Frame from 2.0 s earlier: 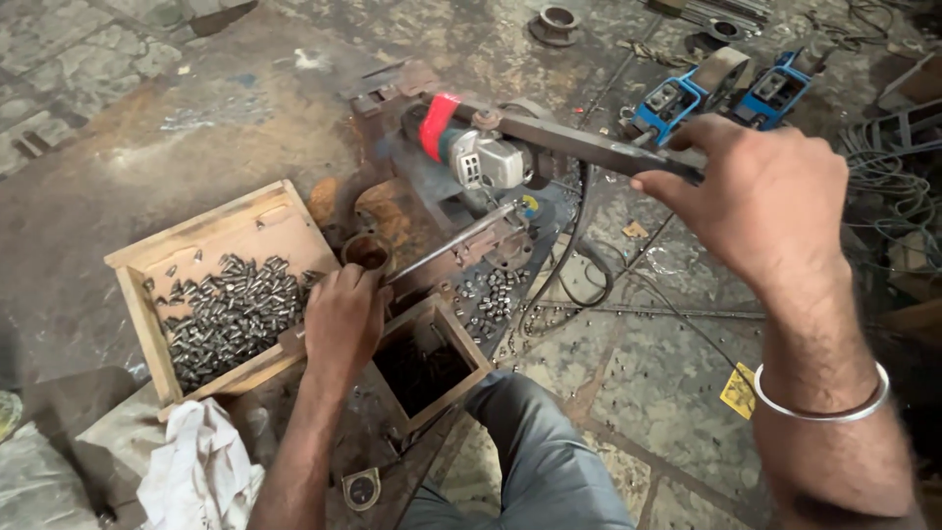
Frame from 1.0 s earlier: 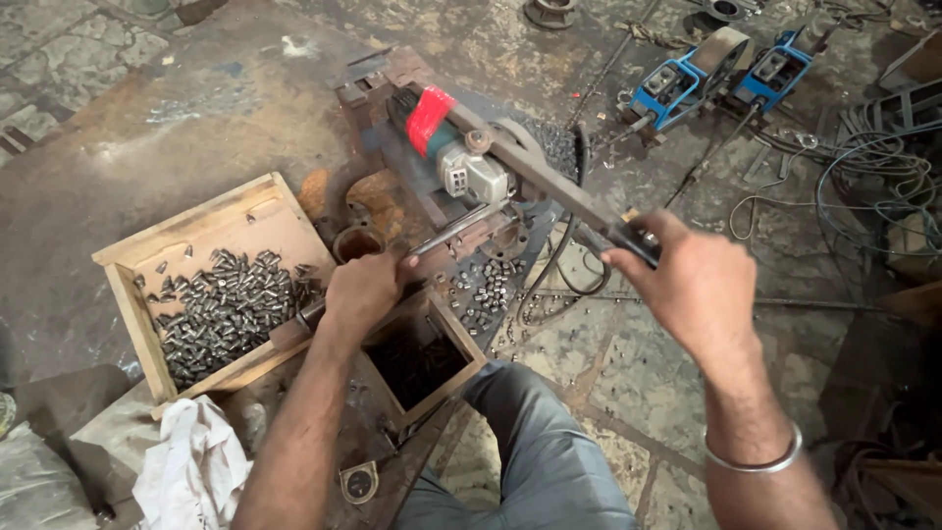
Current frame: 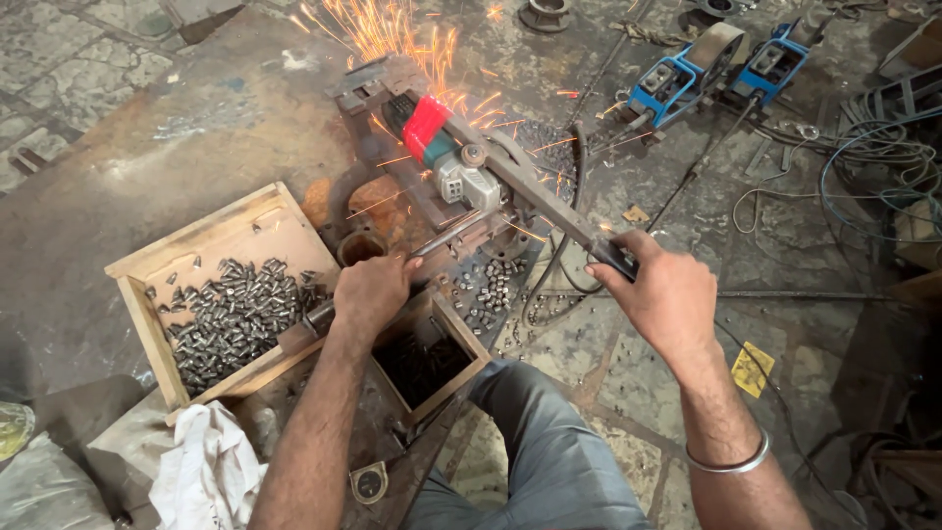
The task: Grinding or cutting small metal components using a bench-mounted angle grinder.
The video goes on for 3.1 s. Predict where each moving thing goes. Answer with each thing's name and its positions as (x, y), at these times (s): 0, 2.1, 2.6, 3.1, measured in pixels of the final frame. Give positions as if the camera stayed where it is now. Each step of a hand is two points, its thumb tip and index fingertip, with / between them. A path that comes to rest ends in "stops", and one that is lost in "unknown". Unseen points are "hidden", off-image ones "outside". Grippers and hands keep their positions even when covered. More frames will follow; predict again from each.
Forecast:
angle grinder with red tape and lever handle: (473, 168) (447, 156) (460, 160) (471, 164)
steel rod: (406, 261) (386, 253) (394, 265) (398, 268)
left hand: (418, 259)/(400, 267) (398, 257)/(396, 257) (408, 264)/(396, 264) (412, 269)/(398, 269)
right hand: (588, 270)/(620, 244) (548, 245)/(557, 229) unknown

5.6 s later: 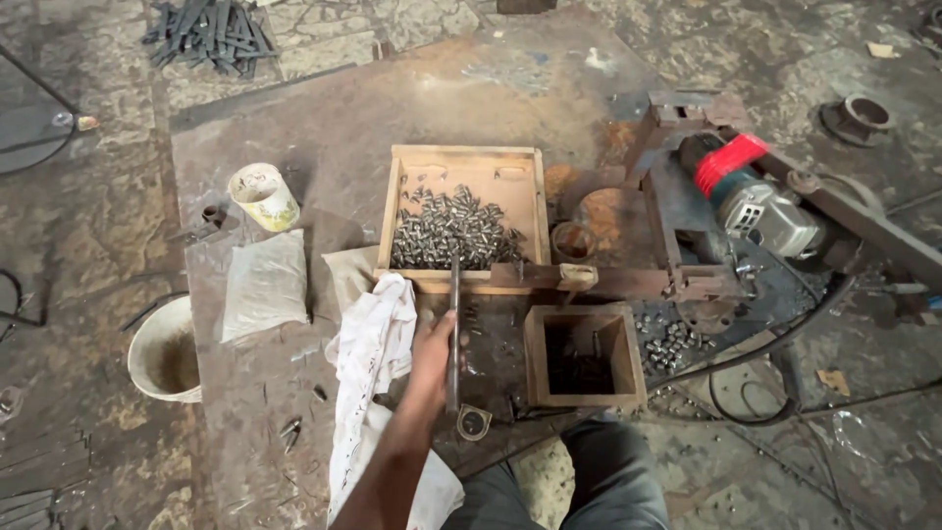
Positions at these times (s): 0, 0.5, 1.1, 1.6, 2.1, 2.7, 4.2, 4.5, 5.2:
steel rod: (455, 333) (471, 349) (494, 365) (490, 307) (520, 323) (515, 318) (532, 302) stops
left hand: (452, 313)/(458, 322) (466, 334)/(476, 341) (493, 365)/(509, 351) (501, 346)/(494, 316) (522, 341)/(521, 322) (528, 340)/(518, 312) (641, 373)/(632, 355) (643, 371)/(630, 357) (648, 368)/(635, 354)

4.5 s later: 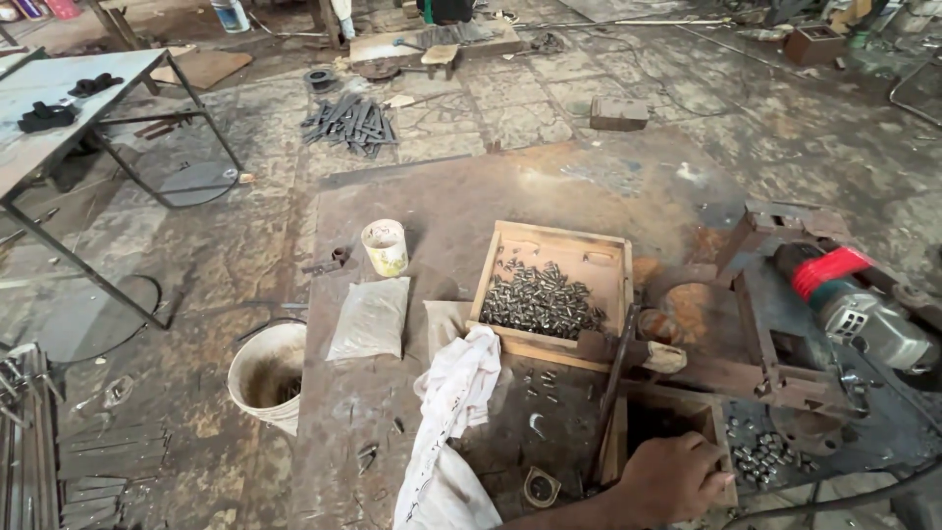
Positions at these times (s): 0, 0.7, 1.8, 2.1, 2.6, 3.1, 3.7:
angle grinder with red tape and lever handle: hidden hidden outside (938, 275) (906, 301) (868, 320) (856, 326)
short metal offcut: hidden hidden (874, 436) (784, 442) (737, 465) stops
left hand: (728, 481)/(714, 465) (735, 479)/(720, 462) (884, 439)/(871, 416) (796, 452)/(788, 436) (750, 475)/(745, 458) (752, 479)/(746, 462) (758, 482)/(753, 468)

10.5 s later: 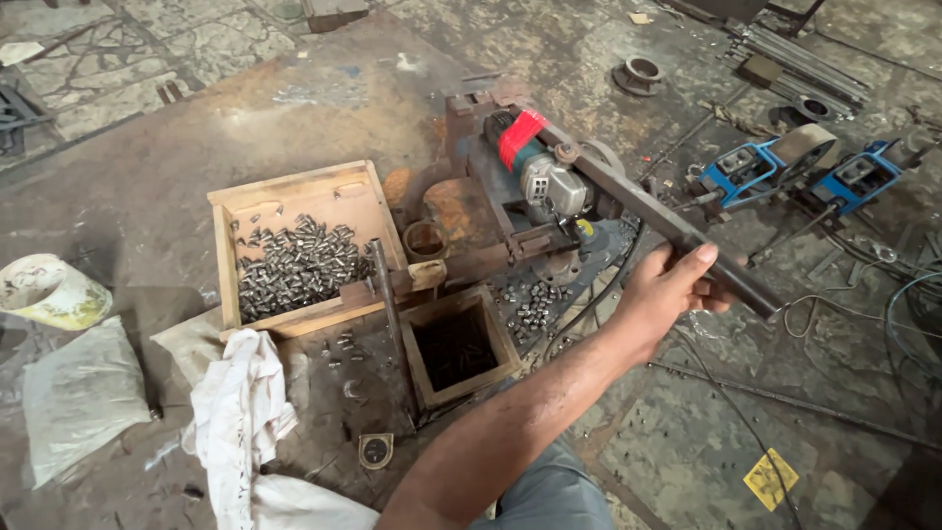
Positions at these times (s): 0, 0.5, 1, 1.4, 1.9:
left hand: (707, 249)/(720, 261) (699, 241)/(710, 251) (696, 247)/(712, 256) (694, 263)/(709, 271) (680, 288)/(691, 285)

